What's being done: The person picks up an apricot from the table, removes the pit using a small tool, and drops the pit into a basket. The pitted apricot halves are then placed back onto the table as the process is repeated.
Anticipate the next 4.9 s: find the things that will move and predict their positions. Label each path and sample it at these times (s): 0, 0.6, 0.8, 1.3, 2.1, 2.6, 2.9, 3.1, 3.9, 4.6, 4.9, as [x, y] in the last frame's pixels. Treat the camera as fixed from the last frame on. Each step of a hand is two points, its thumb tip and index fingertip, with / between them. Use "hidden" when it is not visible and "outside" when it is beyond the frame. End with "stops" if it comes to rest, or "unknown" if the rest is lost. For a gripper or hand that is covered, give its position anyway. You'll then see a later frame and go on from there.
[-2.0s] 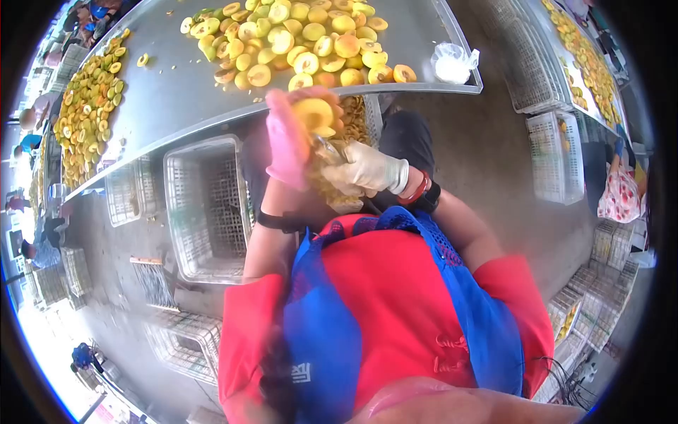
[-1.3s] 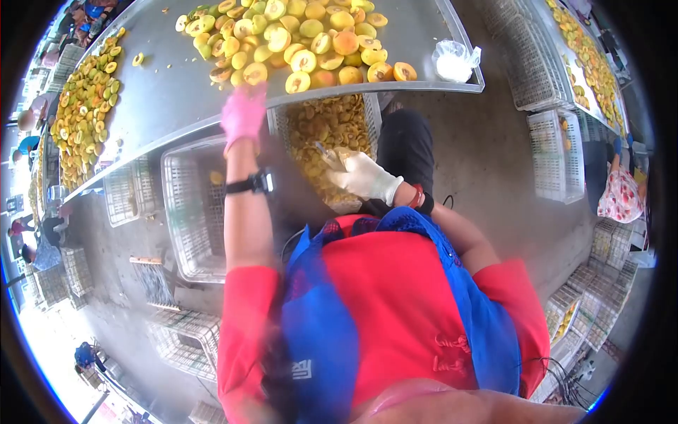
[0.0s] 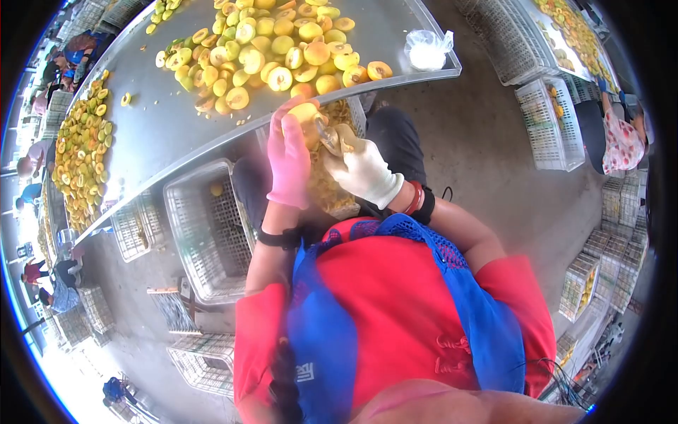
small metal pitting knife: [326, 136] [327, 137] [321, 144] [304, 165] [323, 162] [320, 155] [320, 144] [312, 139] [307, 142] [302, 159] [301, 170]
yellow apricot half: [304, 120] [303, 118] [306, 120] [277, 135] [217, 231] stops
yellow apricot half: [280, 78] [280, 78] [280, 78] [280, 78] [276, 89] [274, 93] [265, 117] [273, 125] [294, 122] [298, 134] [299, 148]
left hand: [289, 116]/[297, 99] [298, 124]/[297, 100] [293, 122]/[297, 101] [246, 124]/[270, 112] [284, 84]/[276, 59] [280, 86]/[267, 83] [257, 105]/[263, 92] [231, 117]/[268, 99] [266, 125]/[281, 104] [260, 132]/[300, 116] [278, 143]/[298, 131]
right hand: [326, 155]/[328, 140] [320, 159]/[326, 141] [313, 163]/[312, 147] [308, 191]/[315, 190] [317, 175]/[324, 167] [319, 169]/[322, 164] [318, 161]/[319, 151] [311, 158]/[314, 143] [305, 157]/[302, 143] [302, 184]/[310, 188] [303, 195]/[313, 195]

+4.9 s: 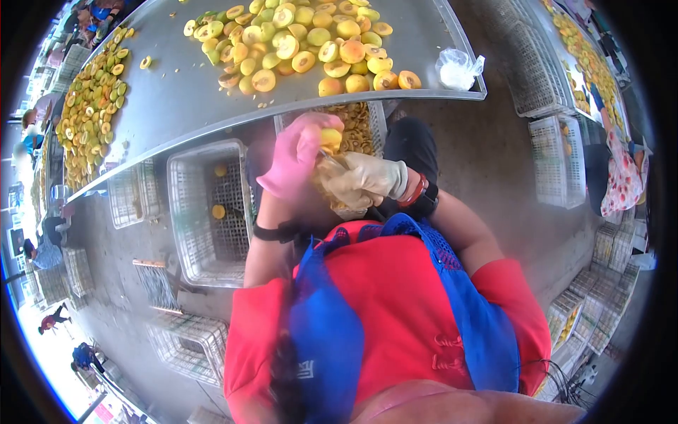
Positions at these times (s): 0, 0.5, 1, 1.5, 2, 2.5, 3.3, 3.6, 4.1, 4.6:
small metal pitting knife: [328, 162] [336, 156] [342, 151] [340, 130] [350, 141] [345, 146] [331, 151] [310, 150] [336, 151] [341, 151]
orange-yellow apricot half: [264, 81] [264, 81] [280, 90] [303, 105] [329, 124] [332, 123] [272, 129] [290, 131] hidden hidden
yellow-green apricot half: hidden hidden hidden [250, 83] [250, 83] [250, 83] [250, 83] [250, 83] [250, 83] [264, 86]
left hand: [315, 130]/[331, 122] [205, 131]/[193, 134] [277, 84]/[265, 75] [300, 92]/[299, 91] [320, 108]/[329, 101] [325, 123]/[329, 105] [240, 119]/[271, 108] [266, 122]/[286, 115] [207, 109]/[199, 110] [253, 81]/[244, 72]
right hand: [326, 187]/[336, 190] [338, 176]/[341, 177] [339, 162]/[342, 163] [332, 146]/[336, 143] [341, 153]/[346, 153] [338, 167]/[336, 154] [329, 180]/[337, 177] [315, 165]/[323, 152] [344, 163]/[350, 154] [345, 162]/[351, 154]

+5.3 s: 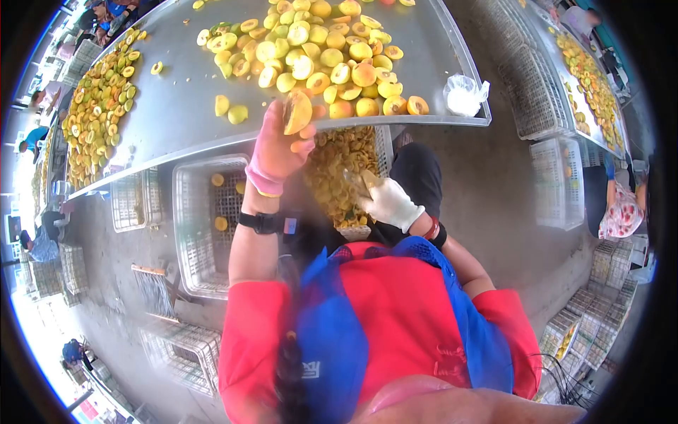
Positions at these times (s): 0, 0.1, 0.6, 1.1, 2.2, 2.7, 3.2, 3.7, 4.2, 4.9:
small metal pitting knife: [356, 181] [357, 184] [372, 178] [370, 178] [351, 199] [388, 165] [396, 162] [389, 171] [363, 168] [360, 172]
apricot half with brown center: [297, 111] [294, 122] [327, 150] [350, 167] [335, 159] [341, 172] hidden hidden hidden hidden
yellow-green apricot half: hidden hidden hidden [306, 118] [306, 118] [306, 118] [306, 118] [310, 102] [335, 138] [352, 158]
left hand: [274, 106]/[304, 94] [276, 112]/[311, 99] [296, 137]/[317, 119] [330, 147]/[348, 137] [299, 136]/[341, 132] [318, 154]/[339, 158] [320, 120]/[307, 121] [315, 88]/[308, 91] [302, 117]/[335, 110] [328, 140]/[348, 133]
right hand: [358, 196]/[365, 186] [359, 198]/[367, 188] [371, 197]/[369, 193] [363, 197]/[371, 186] [348, 217]/[347, 217] [379, 180]/[380, 179] [387, 178]/[387, 176] [382, 185]/[387, 178] [358, 186]/[364, 175] [351, 195]/[348, 179]

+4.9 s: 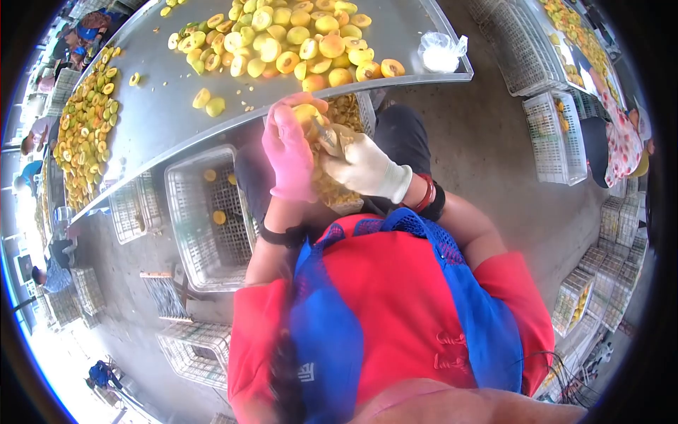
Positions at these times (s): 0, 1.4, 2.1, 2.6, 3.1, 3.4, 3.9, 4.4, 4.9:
small metal pitting knife: [327, 137] [324, 150] [329, 129] [319, 122] [330, 132] [328, 146] [327, 151] [319, 156] [317, 162]
yellow apricot half: [201, 98] [201, 98] [243, 76] [275, 100] [311, 121] [315, 127] [314, 130] [306, 133] [307, 139]
yellow-green apricot half: [215, 106] [215, 106] [256, 98] [258, 96] stops
left hand: [281, 107]/[306, 99] [174, 127]/[167, 132] [253, 77]/[240, 73] [240, 84]/[276, 75] [289, 119]/[302, 99] [282, 118]/[313, 107] [268, 121]/[317, 110] [262, 118]/[315, 117] [263, 124]/[319, 130]
right hand: [321, 161]/[317, 146] [326, 162]/[329, 151] [323, 140]/[330, 126] [314, 143]/[319, 139] [324, 153]/[330, 131] [330, 167]/[320, 146] [326, 170]/[322, 155] [319, 179]/[306, 163] [312, 181]/[305, 179]

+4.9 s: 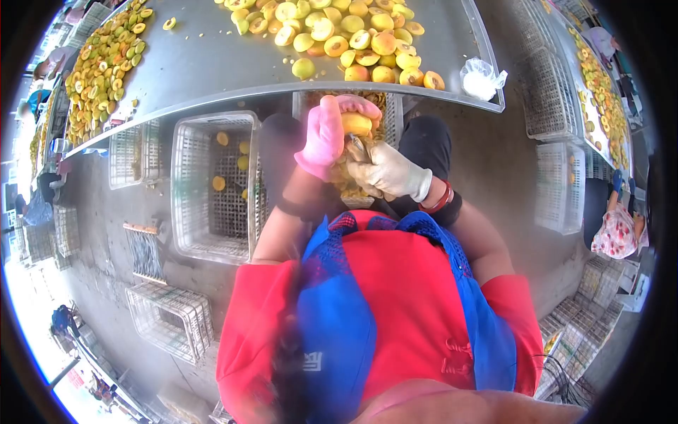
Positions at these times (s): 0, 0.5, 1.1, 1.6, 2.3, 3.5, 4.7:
small metal pitting knife: [358, 149] [349, 149] [359, 143] [369, 124] [379, 113] [370, 138] [360, 154]
yellow apricot half: [356, 124] [260, 103] hidden hidden hidden hidden hidden
yellow-green apricot half: [303, 69] [303, 69] [311, 63] [322, 57] [369, 90] [374, 111] hidden
left hand: [324, 96]/[371, 119] [232, 89]/[255, 90] [322, 76]/[311, 58] [295, 44]/[323, 41] [362, 85]/[364, 76] [354, 89]/[371, 99] [220, 146]/[210, 148]
right hand: [349, 167]/[341, 163] [348, 172]/[345, 168] [356, 156]/[362, 151] [363, 141]/[369, 129] [378, 133]/[387, 118] [364, 157]/[359, 149] [356, 173]/[360, 173]

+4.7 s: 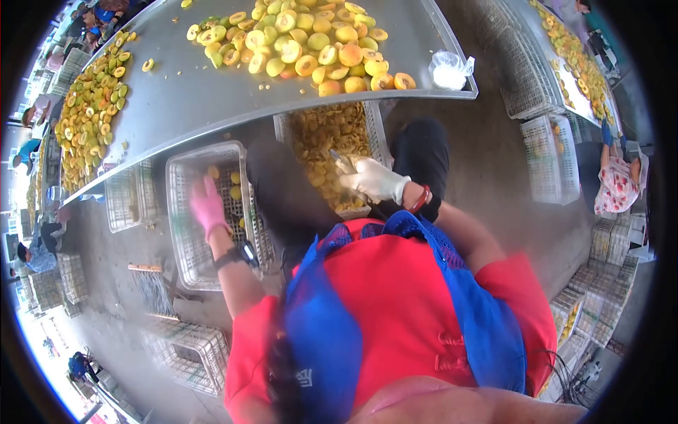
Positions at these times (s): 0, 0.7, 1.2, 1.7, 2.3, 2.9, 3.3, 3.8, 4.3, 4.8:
small metal pitting knife: [342, 162] [322, 135] [331, 168] [347, 152] [365, 124] [358, 120] [353, 116] [345, 111] [342, 120] [346, 128]
yellow apricot half: hidden hidden hidden hidden hidden [288, 86] [294, 97] [327, 104] [331, 102] [336, 104]
left hand: [211, 176]/[202, 180] [255, 226]/[251, 227] [238, 214]/[235, 213] [251, 88]/[238, 70] [299, 70]/[283, 55] [267, 73]/[286, 70] [256, 79]/[296, 75] [299, 86]/[325, 84] [316, 94]/[325, 85] [325, 99]/[329, 91]
right hand: [342, 181]/[345, 180] [328, 146]/[331, 139] [333, 182]/[336, 171] [346, 165]/[351, 161] [367, 138]/[372, 130] [411, 169]/[434, 152] [357, 137]/[362, 126] [348, 130]/[354, 116] [345, 143]/[350, 127] [344, 149]/[341, 132]

